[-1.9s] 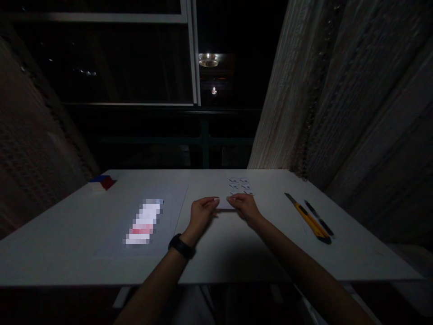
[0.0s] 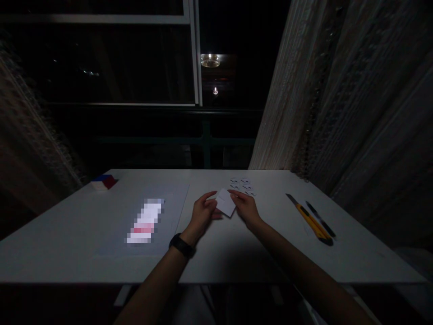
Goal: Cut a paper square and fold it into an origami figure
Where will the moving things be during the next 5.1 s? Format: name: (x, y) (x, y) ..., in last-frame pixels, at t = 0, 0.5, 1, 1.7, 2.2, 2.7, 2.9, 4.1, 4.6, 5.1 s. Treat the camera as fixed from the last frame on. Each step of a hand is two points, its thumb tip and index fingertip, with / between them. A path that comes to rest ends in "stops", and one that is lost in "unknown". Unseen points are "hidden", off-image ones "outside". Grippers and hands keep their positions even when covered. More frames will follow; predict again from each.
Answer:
folded white paper: (225, 202) (223, 204) (227, 198) (225, 197) (221, 196) (226, 204) (229, 212) (231, 219) (228, 205) (222, 200)
left hand: (219, 202)/(216, 193) (219, 199)/(218, 196) (221, 210)/(218, 197) (214, 197)/(212, 193) (214, 197)/(213, 196) (218, 200)/(217, 203) (224, 205)/(223, 208) (220, 201)/(216, 203) (218, 199)/(217, 196) (222, 203)/(217, 200)
right hand: (232, 196)/(228, 192) (226, 201)/(224, 201) (239, 190)/(236, 196) (234, 196)/(235, 195) (230, 198)/(230, 195) (233, 200)/(232, 188) (233, 204)/(231, 198) (229, 209)/(231, 212) (232, 198)/(230, 204) (229, 203)/(227, 197)

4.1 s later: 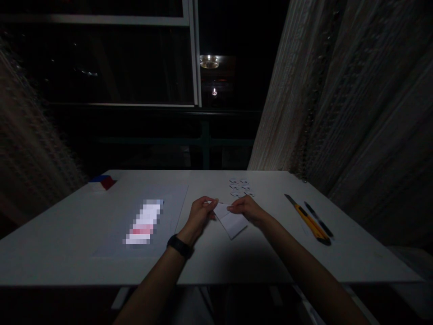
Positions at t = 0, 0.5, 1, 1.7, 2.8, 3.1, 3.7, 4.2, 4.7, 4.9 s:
folded white paper: (230, 219) (227, 205) (221, 201) (226, 207) (221, 202) (223, 205) (224, 218) (223, 218) (221, 208) (224, 212)
left hand: (219, 201)/(215, 204) (217, 199)/(216, 197) (221, 204)/(216, 201) (224, 206)/(222, 211) (218, 201)/(218, 201) (219, 203)/(220, 205) (222, 212)/(220, 212) (221, 212)/(218, 211) (217, 203)/(218, 205) (220, 207)/(219, 208)
right hand: (228, 209)/(230, 213) (231, 198)/(229, 204) (228, 204)/(226, 197) (231, 198)/(232, 201) (233, 199)/(227, 196) (235, 193)/(230, 189) (235, 215)/(229, 212) (237, 213)/(230, 212) (240, 201)/(234, 184) (235, 204)/(229, 195)

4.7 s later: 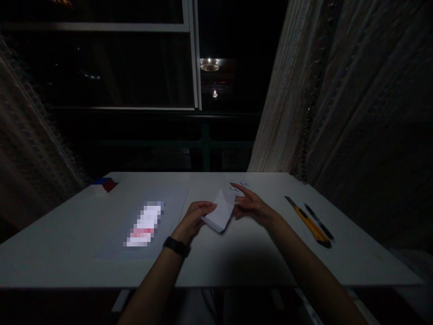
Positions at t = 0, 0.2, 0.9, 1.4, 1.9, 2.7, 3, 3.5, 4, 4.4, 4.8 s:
folded white paper: (221, 210) (224, 215) (226, 218) (228, 187) (217, 194) (224, 200) (226, 195) (230, 190) (232, 194) (229, 198) (227, 199)
left hand: (217, 206)/(218, 208) (220, 209)/(219, 210) (222, 212)/(222, 207) (202, 191)/(218, 198) (215, 199)/(218, 204) unknown
right hand: (239, 204)/(233, 186) (235, 207)/(229, 197) (240, 210)/(231, 206) (240, 193)/(238, 186) (223, 206)/(227, 191) (228, 214)/(224, 213) (228, 206)/(224, 203) (231, 199)/(227, 199) stops

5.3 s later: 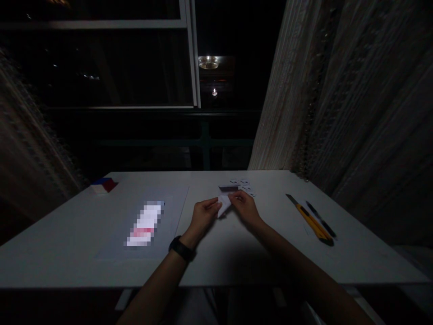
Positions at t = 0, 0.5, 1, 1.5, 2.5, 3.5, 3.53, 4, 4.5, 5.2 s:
left hand: (224, 205)/(222, 199) (225, 205)/(224, 206) (226, 207)/(221, 208) (226, 207)/(221, 208) (226, 208)/(222, 209) (224, 205)/(222, 206) (225, 205)/(222, 207) (221, 204)/(219, 205) (222, 204)/(220, 206) (220, 202)/(217, 204)
right hand: (229, 196)/(231, 198) (228, 198)/(230, 200) (227, 200)/(229, 201) (227, 199)/(230, 197) (228, 200)/(231, 198) (227, 201)/(231, 196) (227, 201)/(231, 196) (231, 197)/(232, 198) (231, 197)/(233, 202) (222, 209)/(223, 212)

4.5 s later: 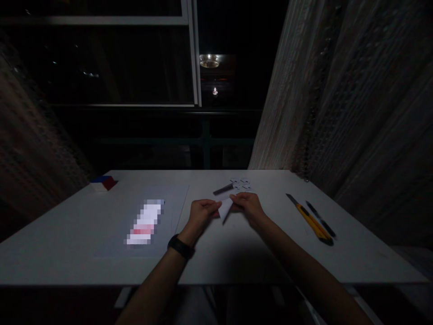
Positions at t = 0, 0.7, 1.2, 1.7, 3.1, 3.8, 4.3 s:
folded white paper: (224, 202) (223, 200) (221, 196) (222, 199) (231, 198) stops
left hand: (222, 203)/(220, 205) (220, 201)/(217, 203) (218, 200)/(216, 202) (220, 201)/(219, 206) (220, 201)/(222, 197) stops
right hand: (231, 196)/(233, 201) (222, 208)/(223, 211) (223, 212)/(221, 216) (222, 214)/(223, 216) (231, 198)/(232, 193) (229, 199)/(227, 197) (230, 199)/(229, 196)

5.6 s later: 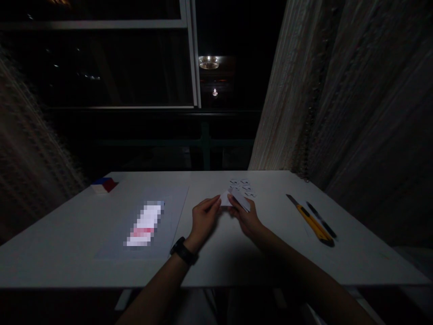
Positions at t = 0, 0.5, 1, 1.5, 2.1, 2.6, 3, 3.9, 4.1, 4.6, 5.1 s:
folded white paper: (233, 199) (234, 197) (235, 197) (235, 196) (232, 192) (240, 187) (234, 194) (218, 192) stops
left hand: (220, 203)/(221, 197) (220, 203)/(221, 198) (221, 203)/(221, 197) (221, 202)/(220, 197) (222, 200)/(221, 195) (229, 202)/(227, 195) (231, 207)/(230, 216) (222, 203)/(220, 212) stops
right hand: (231, 199)/(230, 198) (231, 198)/(231, 195) (234, 196)/(234, 193) (234, 196)/(234, 192) (233, 194)/(232, 193) (236, 189)/(235, 196) (230, 198)/(230, 202) (221, 210)/(222, 214) (221, 210)/(222, 215) stops

